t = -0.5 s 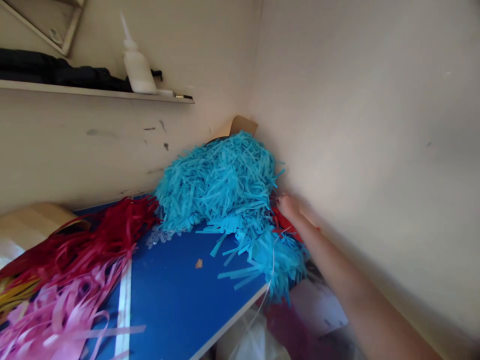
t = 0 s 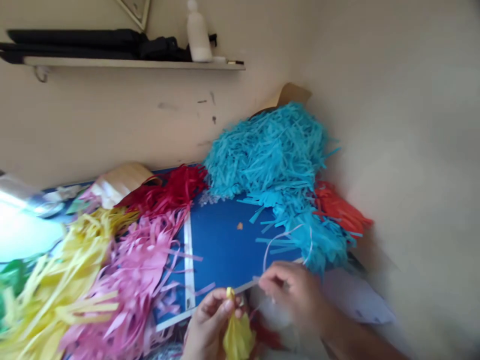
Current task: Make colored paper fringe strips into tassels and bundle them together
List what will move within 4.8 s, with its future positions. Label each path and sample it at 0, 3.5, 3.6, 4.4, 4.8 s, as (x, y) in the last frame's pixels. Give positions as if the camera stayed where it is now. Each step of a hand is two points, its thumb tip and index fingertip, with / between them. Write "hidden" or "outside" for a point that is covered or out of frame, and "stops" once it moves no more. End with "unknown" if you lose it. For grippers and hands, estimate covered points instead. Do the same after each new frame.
pile of green paper fringe: (11, 280) (11, 280) (11, 280) outside outside
left hand: (233, 302)/(230, 302) outside outside outside (1, 325)/outside
right hand: (267, 271)/(269, 285) (210, 292)/(199, 292) (199, 298)/(188, 301) (159, 327)/(151, 329) (157, 325)/(153, 329)

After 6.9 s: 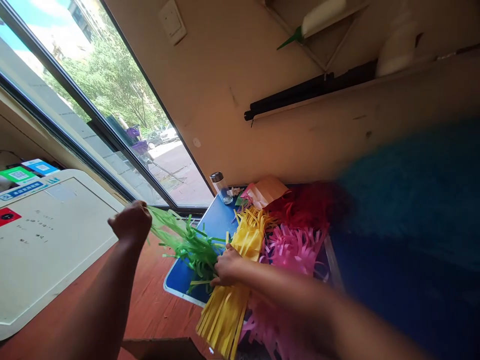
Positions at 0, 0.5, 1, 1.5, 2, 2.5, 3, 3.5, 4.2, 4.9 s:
light green paper fringe sheet: (169, 226) (232, 230) (377, 286) (425, 313) (419, 310) (409, 315) (403, 311) (390, 310) (411, 310) (393, 303)
pile of green paper fringe: (198, 254) (214, 252) stops
left hand: (141, 205)/(142, 205) (233, 209)/(242, 208) (357, 320)/(381, 310) (405, 346)/(429, 351) (419, 341)/(448, 347) (362, 327)/(361, 286) (386, 320)/(386, 325) (365, 299)/(364, 308) (385, 316)/(391, 324) (381, 309)/(388, 315)
right hand: (211, 287)/(223, 275) (237, 279)/(226, 247) (450, 303)/(409, 262) outside/(465, 340) outside/(445, 333) (469, 357)/(437, 341) (441, 329)/(443, 341) (406, 300)/(414, 309) (446, 299)/(439, 291) (421, 324)/(410, 317)

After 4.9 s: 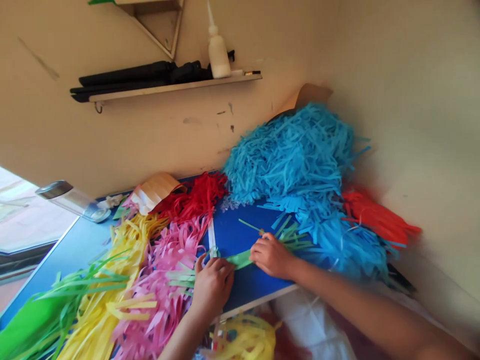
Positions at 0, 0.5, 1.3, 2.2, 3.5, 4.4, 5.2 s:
light green paper fringe sheet: (241, 259) (242, 260) (243, 258) (247, 258) (246, 259) (254, 257) (245, 266)
left hand: (232, 269)/(237, 270) (229, 262)/(225, 274) (239, 266)/(238, 264) (232, 263)/(232, 268) (240, 262)/(243, 267) (234, 266)/(246, 262) (238, 264)/(242, 270)
right hand: (253, 264)/(250, 262) (254, 251)/(259, 252) (250, 256)/(254, 260) (260, 248)/(263, 250) (250, 255)/(252, 258) (265, 248)/(266, 249) (246, 262)/(248, 267)

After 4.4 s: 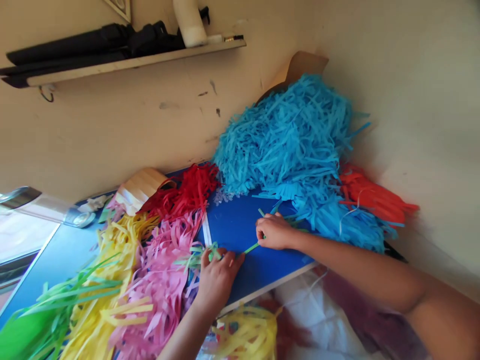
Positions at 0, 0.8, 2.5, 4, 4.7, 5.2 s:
light green paper fringe sheet: (251, 249) (240, 262) (217, 313) (261, 309) (260, 314) (261, 309)
left hand: (231, 260)/(242, 255) (233, 261)/(238, 266) (203, 291)/(211, 292) (266, 286)/(271, 294) (267, 294)/(271, 303) (269, 296)/(273, 304)
right hand: (261, 239)/(262, 240) (242, 257)/(244, 261) (207, 214)/(208, 208) (277, 279)/(274, 281) (276, 289)/(274, 292) (278, 289)/(277, 291)

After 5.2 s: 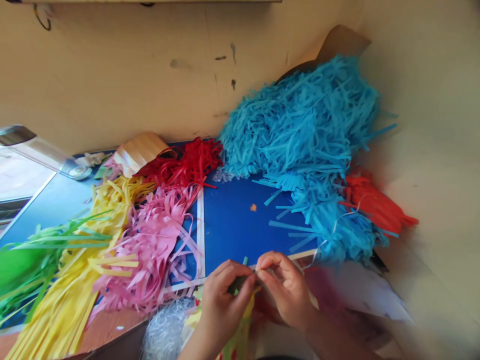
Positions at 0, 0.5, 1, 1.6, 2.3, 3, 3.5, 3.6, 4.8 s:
light green paper fringe sheet: (241, 284) (243, 286) (244, 285) (247, 282) (247, 283) (251, 286) (251, 286) (252, 285) (257, 285)
right hand: (261, 269)/(260, 271) (262, 272)/(258, 273) (262, 272)/(258, 274) (261, 275)/(258, 275) (264, 275)/(259, 271) (266, 273)/(265, 282) (266, 274)/(265, 285) (267, 274)/(266, 283) (263, 284)/(268, 286)

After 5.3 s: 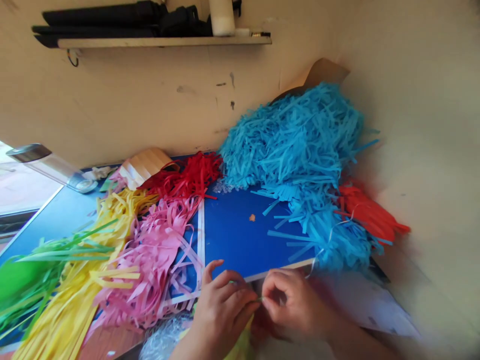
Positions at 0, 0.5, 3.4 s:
light green paper fringe sheet: (259, 301) (260, 296) (254, 320)
left hand: (258, 295)/(259, 305) (251, 296)/(257, 295) (252, 302)/(252, 305)
right hand: (268, 298)/(267, 305) (268, 291)/(269, 301) (319, 251)/(314, 259)

